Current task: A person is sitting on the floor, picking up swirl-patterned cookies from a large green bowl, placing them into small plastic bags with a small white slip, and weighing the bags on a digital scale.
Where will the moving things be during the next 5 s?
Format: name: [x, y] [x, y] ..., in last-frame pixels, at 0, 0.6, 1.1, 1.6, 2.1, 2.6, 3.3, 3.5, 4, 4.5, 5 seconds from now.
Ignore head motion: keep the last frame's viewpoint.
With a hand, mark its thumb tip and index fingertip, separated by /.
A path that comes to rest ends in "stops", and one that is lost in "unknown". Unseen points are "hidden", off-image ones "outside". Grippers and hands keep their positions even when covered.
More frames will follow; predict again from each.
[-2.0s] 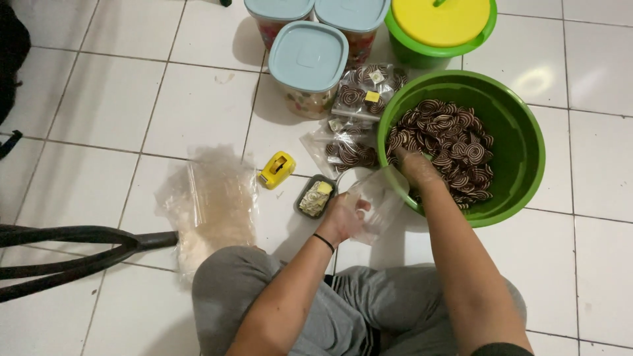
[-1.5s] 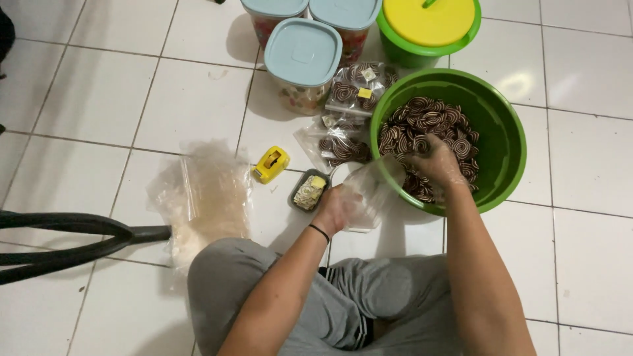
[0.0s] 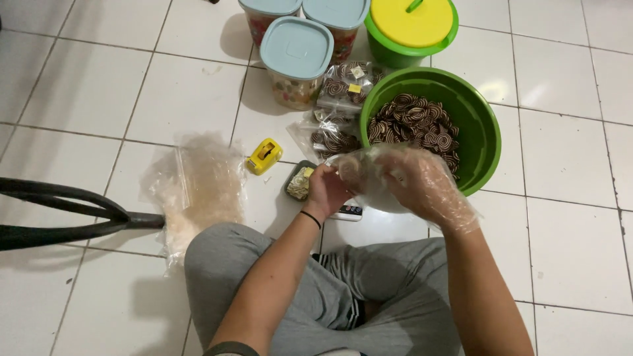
small clear plastic bag: [364, 176] [381, 161] [385, 159] [338, 160] stops
handful of swirl cookies: hidden [349, 182] [352, 184] [337, 174] [336, 172] [336, 172] [336, 172] [336, 172] [336, 172] [336, 172] [326, 175]
left hand: [334, 166]/[342, 161] [346, 164]/[349, 153] [355, 171]/[349, 168] [323, 153]/[321, 152] [329, 152]/[325, 148] [316, 175]/[317, 171] [309, 178]/[307, 172] [310, 179]/[307, 173] [310, 180]/[308, 175] [312, 182]/[311, 182] [313, 180]/[310, 190]
right hand: [381, 176]/[378, 168] [366, 180]/[368, 173] [360, 192]/[366, 180] [382, 173]/[381, 172] [390, 168]/[390, 170] [360, 205]/[356, 195] [352, 199]/[348, 195] [353, 200]/[352, 201] [354, 192]/[356, 176] [352, 194]/[349, 184] [342, 191]/[343, 180]

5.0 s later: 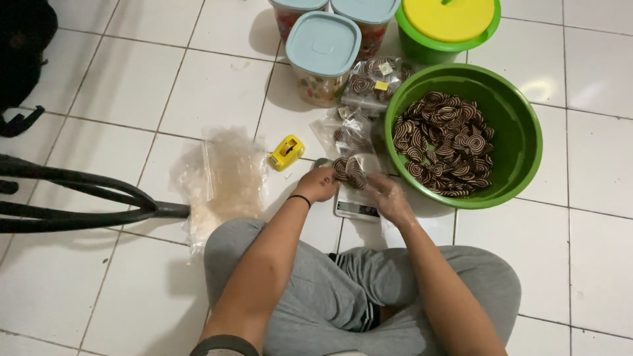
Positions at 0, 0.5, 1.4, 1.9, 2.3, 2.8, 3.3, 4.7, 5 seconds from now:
small clear plastic bag: [360, 153] [385, 150] [423, 131] [429, 131] [429, 129] [438, 136] [440, 137] [433, 158] [436, 156]
handful of swirl cookies: [349, 172] [372, 180] [418, 159] [422, 156] [417, 149] [416, 157] [419, 156] [417, 176] [424, 173]
pale swirl cookie: hidden hidden [407, 150] [414, 146] [424, 142] [424, 149] [439, 143] [452, 144] [457, 143]
left hand: [336, 177]/[333, 187] [376, 174]/[373, 158] [416, 161]/[414, 145] [428, 160]/[419, 145] [422, 158]/[417, 139] [414, 146]/[407, 145] [408, 153]/[406, 141] [437, 139]/[438, 143] [432, 137]/[433, 147]
right hand: [365, 189]/[367, 178] [404, 181]/[408, 180] [428, 168]/[430, 158] [429, 165]/[434, 159] [442, 154]/[443, 149] [430, 167]/[437, 149] [427, 166]/[429, 156] [447, 153]/[445, 155] [465, 147]/[451, 147]

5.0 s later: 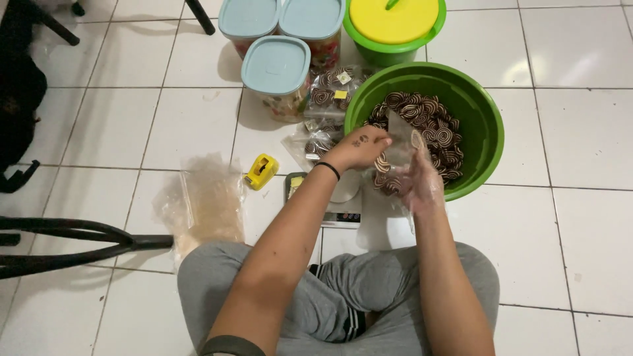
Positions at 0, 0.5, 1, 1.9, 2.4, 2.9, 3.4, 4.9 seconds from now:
small clear plastic bag: [398, 156] [397, 143] [342, 165] [329, 171] [329, 171] [329, 171] [319, 169] [347, 172]
handful of swirl cookies: [387, 175] [380, 170] [333, 192] [331, 187] [331, 187] [331, 187] [321, 194] [314, 174]
pale swirl cookie: [417, 140] [405, 148] [393, 156] stops
left hand: [387, 138]/[392, 148] [367, 143]/[372, 142] [333, 180]/[330, 176] [306, 145]/[286, 130] [292, 188]/[294, 180] [307, 190]/[303, 186] [307, 193]/[306, 191] [320, 176]/[319, 164]
right hand: [423, 144]/[410, 145] [406, 151]/[402, 140] [352, 183]/[354, 179] [362, 182]/[360, 183] [351, 199]/[349, 196] [347, 210]/[347, 201] [330, 172]/[323, 143] [379, 175]/[386, 171]

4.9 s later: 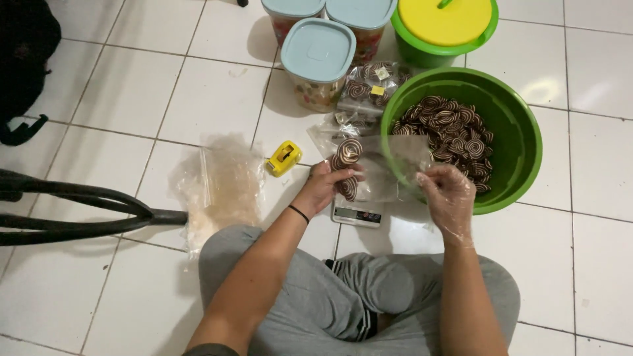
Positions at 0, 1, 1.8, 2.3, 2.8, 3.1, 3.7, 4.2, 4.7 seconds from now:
small clear plastic bag: [381, 170] [375, 174] [373, 188] [375, 194] [372, 198] [374, 199] [371, 200] [378, 187] [360, 175]
handful of swirl cookies: [346, 168] [345, 173] [352, 186] [357, 191] [357, 200] [360, 200] [360, 200] [352, 186] [339, 172]
left hand: [351, 171]/[350, 158] [351, 172]/[347, 159] [357, 172]/[357, 168] [362, 173]/[360, 170] [369, 182]/[364, 175] [364, 181]/[363, 176] [367, 191]/[370, 178] [348, 168]/[349, 167] [332, 152]/[334, 154]
right hand: [415, 177]/[422, 173] [407, 182]/[418, 169] [401, 190]/[395, 181] [375, 192]/[374, 182] [365, 197]/[368, 180] [361, 202]/[370, 186] [366, 207]/[375, 190] [459, 205]/[421, 169] [423, 175]/[429, 162]

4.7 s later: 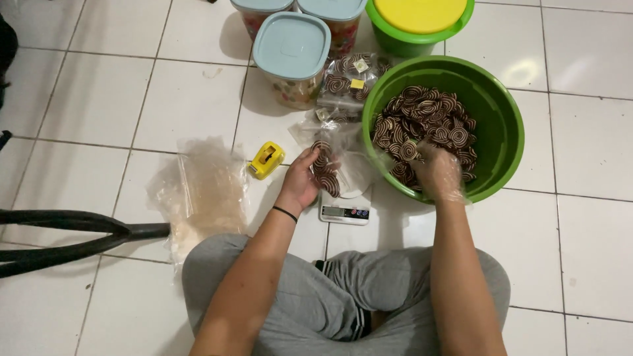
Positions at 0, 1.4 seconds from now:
right hand: [410, 166]/[416, 152] [391, 138]/[391, 142]

